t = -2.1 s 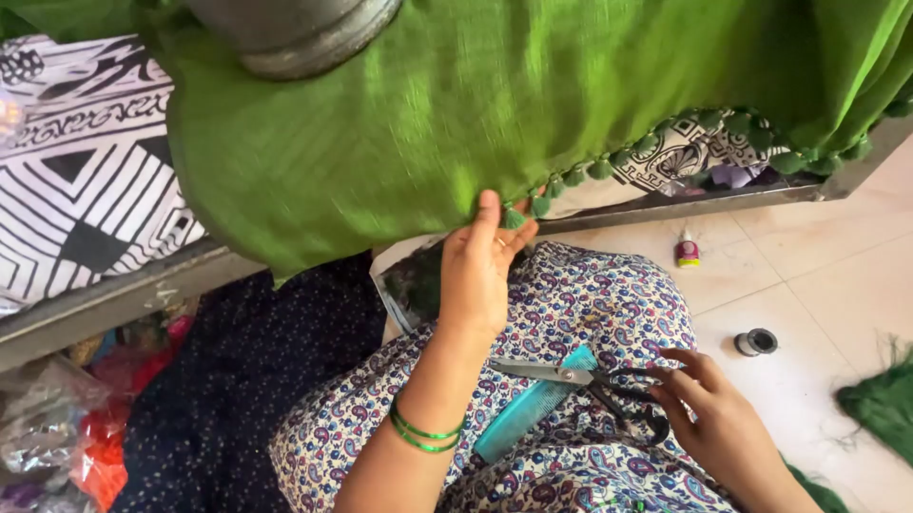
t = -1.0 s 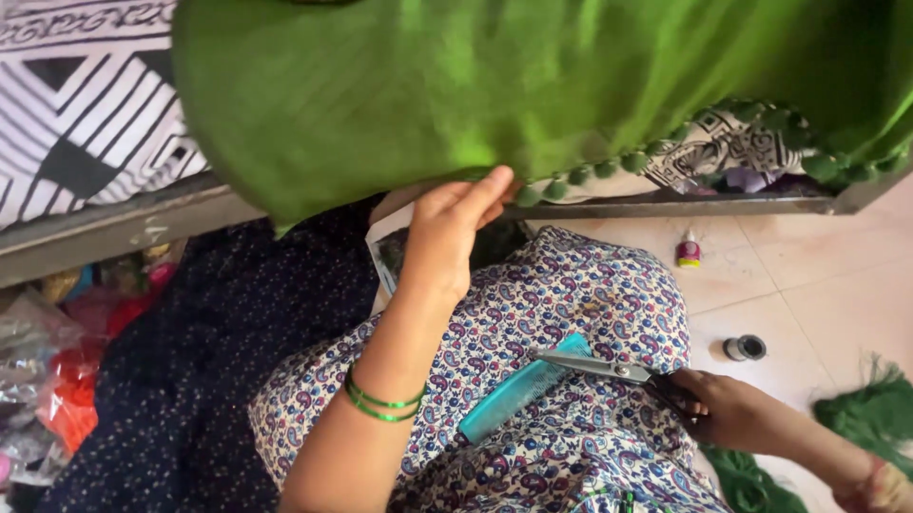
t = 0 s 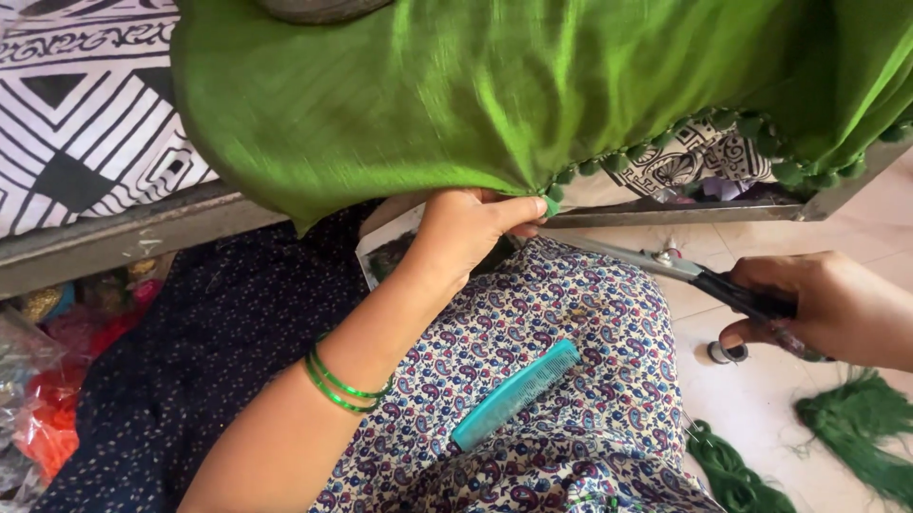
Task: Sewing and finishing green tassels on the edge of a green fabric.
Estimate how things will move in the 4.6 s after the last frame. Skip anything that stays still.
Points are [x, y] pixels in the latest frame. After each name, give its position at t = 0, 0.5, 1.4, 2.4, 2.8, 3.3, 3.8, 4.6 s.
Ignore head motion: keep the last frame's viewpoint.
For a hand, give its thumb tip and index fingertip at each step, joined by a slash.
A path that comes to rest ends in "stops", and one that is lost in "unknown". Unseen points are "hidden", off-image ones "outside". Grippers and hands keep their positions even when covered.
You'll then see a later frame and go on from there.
black-handled scissors: [692, 272] [674, 289] [632, 398] stops
left hand: [539, 206]/[540, 194] [533, 204]/[533, 194] [577, 385]/[608, 358] [552, 382]/[533, 415] [549, 365]/[543, 398] [540, 361]/[533, 329] [548, 394]/[557, 402] [534, 389]/[537, 401]
right hand: [716, 344]/[743, 314] [707, 351]/[729, 323] [563, 444]/[526, 374] [544, 410]/[516, 372] [534, 399]/[519, 373] [551, 380]/[543, 334] [574, 348]/[508, 331] [544, 360]/[499, 356]

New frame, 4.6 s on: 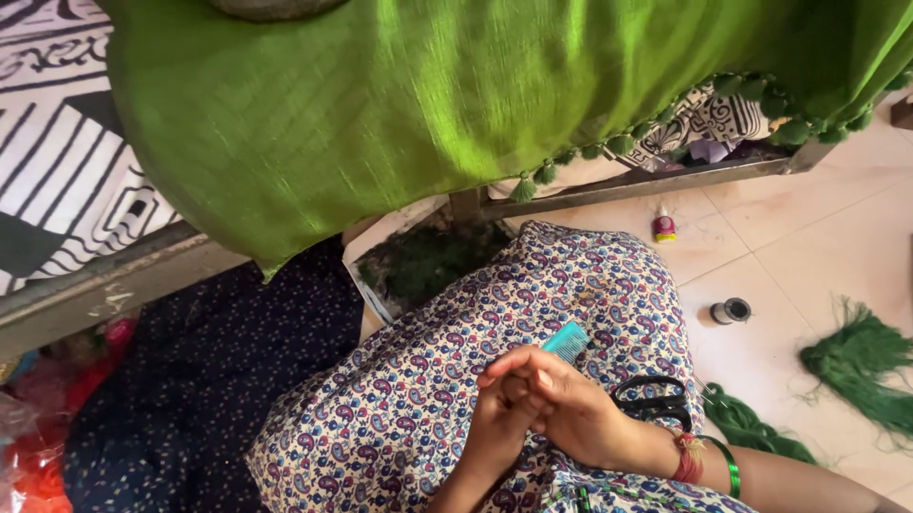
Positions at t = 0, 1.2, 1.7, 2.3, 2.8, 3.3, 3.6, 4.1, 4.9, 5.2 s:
needle with green thread strands: hidden hidden hidden hidden hidden [736, 398] [838, 387] [829, 296] [514, 223] [487, 231]
left hand: [539, 393]/[544, 403] [520, 407]/[572, 447] [506, 417]/[554, 408] outside/[658, 442] [504, 362]/[513, 356] [516, 362]/[523, 354] [517, 358]/[523, 351] [637, 322]/[645, 305] [518, 115]/[518, 80] [474, 80]/[465, 71]
right hand: [548, 371]/[500, 368] [524, 494]/[520, 487] [515, 497]/[530, 493] [546, 413]/[497, 402] [681, 380]/[681, 370] [736, 380]/[733, 369] outside outside outside/[560, 15] [501, 74]/[463, 71]

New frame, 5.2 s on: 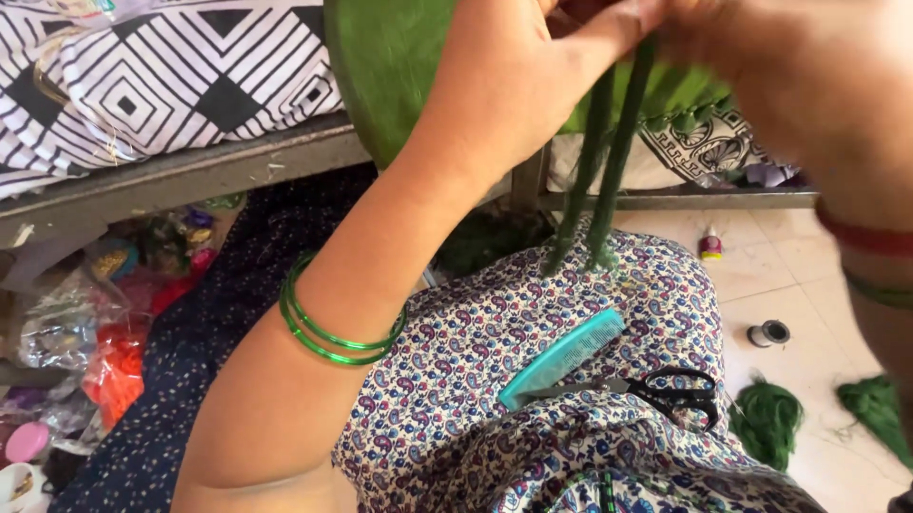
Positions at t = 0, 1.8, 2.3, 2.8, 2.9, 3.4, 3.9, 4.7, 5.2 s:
needle with green thread strands: [602, 157] hidden hidden hidden [667, 277] stops
frayed green thread bundle: [876, 409] outside outside outside outside outside outside [834, 211] outside
right hand: [677, 4]/[638, 7] [868, 368]/[870, 363] outside outside outside outside outside/[883, 250] [861, 375]/[834, 383] outside

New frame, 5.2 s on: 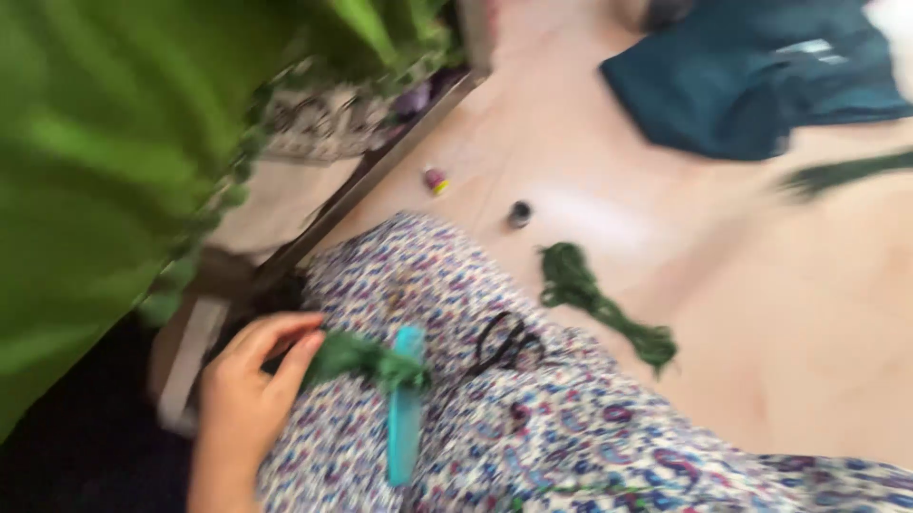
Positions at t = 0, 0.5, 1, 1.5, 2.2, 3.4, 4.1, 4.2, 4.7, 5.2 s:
turquoise comb: [405, 406] [405, 406] [405, 406] [310, 357] [375, 286] [498, 204] [423, 204] [382, 294] [441, 191] [385, 289]
needle with green thread strands: [359, 359] [352, 330] [314, 368] outside outside [408, 289] [422, 301] [420, 308] [429, 300] [424, 311]
frayed green thread bundle: [849, 174] [803, 236] [750, 308] stops
left hand: [318, 335]/[314, 315] [437, 368]/[438, 361] [310, 367]/[309, 372] outside outside [300, 379]/[311, 367] [375, 388]/[379, 393] [376, 386]/[380, 390] [379, 384]/[382, 388] [398, 383]/[400, 393]
right hand: [860, 285]/[856, 284] [690, 265]/[701, 256] [504, 285]/[497, 269] [378, 377]/[327, 337] [425, 267]/[403, 237] [498, 207]/[504, 216] [480, 231]/[484, 224] [468, 270]/[458, 263] [486, 220]/[483, 216] [481, 272]/[471, 254]

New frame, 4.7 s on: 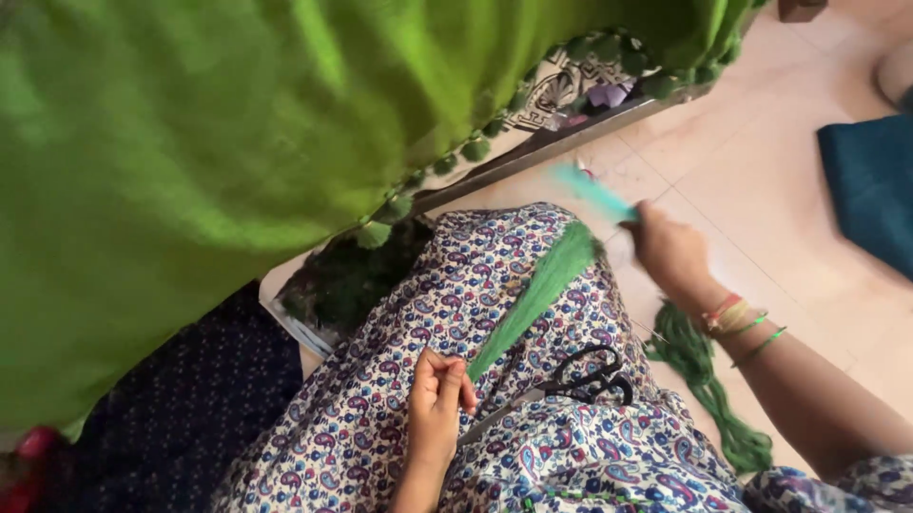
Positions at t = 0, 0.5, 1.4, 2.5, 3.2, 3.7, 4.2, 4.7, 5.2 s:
turquoise comb: [596, 194] [498, 273] [558, 186] [583, 167] [491, 279] [558, 172] [572, 159] [506, 237] [526, 220]
needle with green thread strands: [534, 299] [524, 308] [529, 310] [514, 307] [505, 310] [511, 304] [507, 305] [499, 306] [491, 306]
left hand: [457, 363]/[458, 369] [476, 370]/[474, 379] [468, 377]/[467, 388] [444, 371]/[442, 378] [443, 373]/[442, 384] [449, 376]/[449, 385] [435, 372]/[434, 381] [423, 370]/[425, 376] [419, 370]/[418, 379]
right hand: [615, 235]/[613, 230] [588, 286]/[584, 264] [589, 244]/[599, 239] [593, 241]/[594, 235] [576, 272]/[570, 265] [587, 236]/[590, 227] [588, 226]/[589, 218] [576, 254]/[570, 240] [576, 247]/[581, 232]

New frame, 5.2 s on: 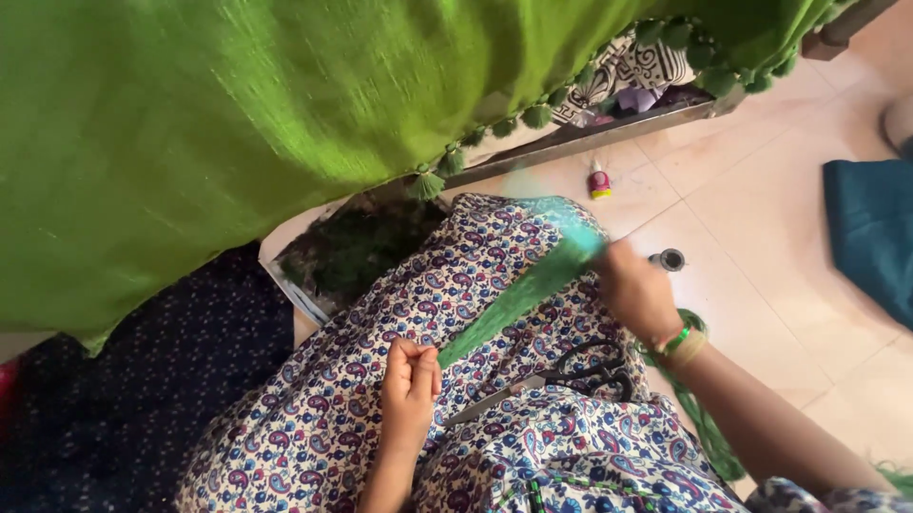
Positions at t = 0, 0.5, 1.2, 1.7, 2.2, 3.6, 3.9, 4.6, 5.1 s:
turquoise comb: [559, 221] [589, 197] [456, 424] stops
green fabric with tassels: [285, 100] [285, 100] [285, 100] [285, 100] [285, 100] [311, 147] [295, 156] [329, 143] [342, 126]
needle with green thread strands: [514, 299] [512, 304] outside [411, 356] [591, 252] hidden hidden hidden hidden
left hand: [433, 351]/[430, 360] [421, 355]/[418, 362] [309, 427]/[293, 434] [408, 357]/[416, 333] [421, 312]/[378, 250] [376, 336]/[367, 292] [372, 317]/[400, 312] [376, 270]/[414, 272] [439, 281]/[455, 291]
right hand: [605, 255]/[612, 241] [616, 246]/[617, 238] [476, 397]/[438, 373] [476, 290]/[416, 310] [615, 232]/[602, 219] [478, 263]/[463, 275] [441, 305]/[426, 294] [460, 307]/[436, 305] [485, 258]/[495, 237]

